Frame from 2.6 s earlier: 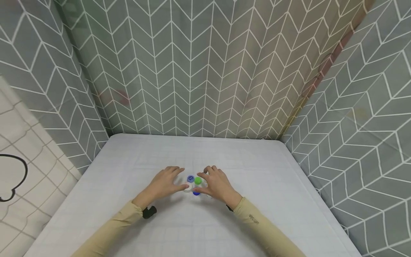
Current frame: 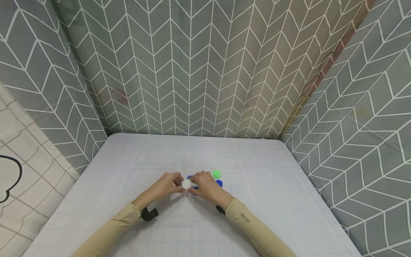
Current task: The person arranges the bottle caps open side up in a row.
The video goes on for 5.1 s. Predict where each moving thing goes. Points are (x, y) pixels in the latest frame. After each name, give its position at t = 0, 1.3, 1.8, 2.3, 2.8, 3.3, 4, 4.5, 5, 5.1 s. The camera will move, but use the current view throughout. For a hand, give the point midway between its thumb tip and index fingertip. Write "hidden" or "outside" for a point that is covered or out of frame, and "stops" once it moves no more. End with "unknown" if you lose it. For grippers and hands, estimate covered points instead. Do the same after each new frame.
large white bottle cap: (186, 184) (184, 184) (185, 182) (184, 182) (182, 185) (181, 198) (180, 213) (180, 215) stops
left hand: (182, 188) (180, 187) (180, 185) (181, 185) (180, 188) (178, 203) (176, 218) (175, 220) (176, 218) (177, 215)
right hand: (188, 189) (185, 184) (185, 184) (183, 184) (183, 188) (182, 202) (181, 218) stops

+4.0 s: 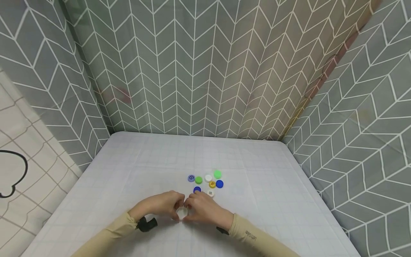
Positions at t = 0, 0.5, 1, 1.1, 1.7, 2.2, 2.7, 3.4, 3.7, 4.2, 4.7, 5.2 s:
left hand: (177, 217) (176, 219) (178, 217) (179, 214) (183, 196) (185, 186) (188, 182) (189, 181) (189, 182) (190, 183) (190, 182) (191, 180)
right hand: (183, 217) (182, 218) (181, 219) (181, 216) (190, 193) (193, 184) (192, 181) stops

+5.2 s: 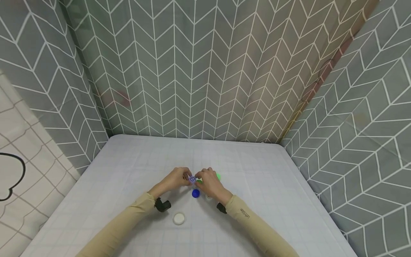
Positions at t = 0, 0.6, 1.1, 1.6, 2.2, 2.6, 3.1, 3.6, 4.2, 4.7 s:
light blue bottle cap: (193, 179) (194, 181) (194, 178) (194, 178) (195, 179) (195, 179) (195, 181) (194, 187) (194, 204) (196, 214)
left hand: (190, 182) (191, 184) (193, 184) (192, 180) (192, 182) (193, 183) (193, 185) (191, 191) (191, 209) (192, 219)
right hand: (193, 182) (194, 183) (193, 181) (194, 181) (193, 183) (194, 182) (194, 185) (194, 192) (195, 208) (196, 218)

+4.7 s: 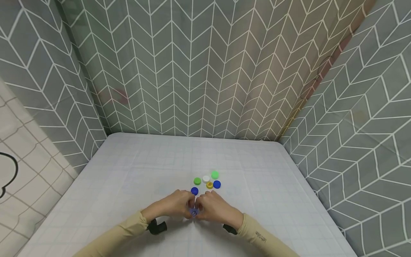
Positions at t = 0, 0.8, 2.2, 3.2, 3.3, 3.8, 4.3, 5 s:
dark blue bottle cap: (194, 191) (194, 191) (194, 191) (195, 191) (195, 190) (198, 186) (200, 182) (201, 184)
left hand: (191, 217) (190, 220) (191, 193) (193, 196) (193, 195) (196, 191) (198, 186) (198, 186)
right hand: (194, 216) (193, 219) (201, 192) (195, 195) (195, 195) (197, 190) (199, 185) (199, 188)

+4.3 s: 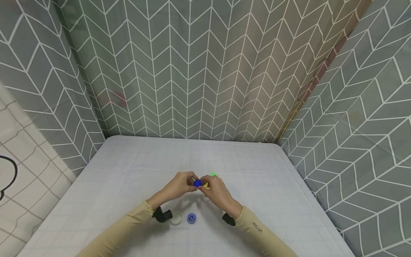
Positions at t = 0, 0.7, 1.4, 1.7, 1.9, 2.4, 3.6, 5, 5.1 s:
dark blue bottle cap: (198, 183) (200, 186) (200, 187) (202, 188) (203, 191) (204, 209) (203, 218) stops
left hand: (196, 188) (196, 188) (197, 189) (199, 192) (200, 196) (201, 214) (202, 217) (204, 200) (205, 200)
right hand: (197, 187) (197, 189) (197, 191) (200, 192) (202, 196) (203, 213) (203, 217) (209, 199) (209, 199)

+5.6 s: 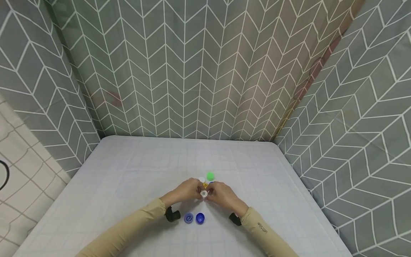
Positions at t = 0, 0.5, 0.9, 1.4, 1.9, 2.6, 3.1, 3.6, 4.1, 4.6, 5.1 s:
small white printed bottle cap: (204, 193) (207, 188) (209, 186) (209, 185) (208, 183) (209, 187) (212, 201) (212, 214) (212, 216) stops
left hand: (202, 199) (206, 191) (206, 190) (207, 188) (206, 185) (207, 192) (210, 206) (209, 220) (209, 222) (211, 222) (210, 213)
right hand: (204, 197) (206, 191) (208, 189) (208, 187) (207, 185) (208, 191) (213, 205) (212, 219) (212, 221) (212, 221) (211, 211)

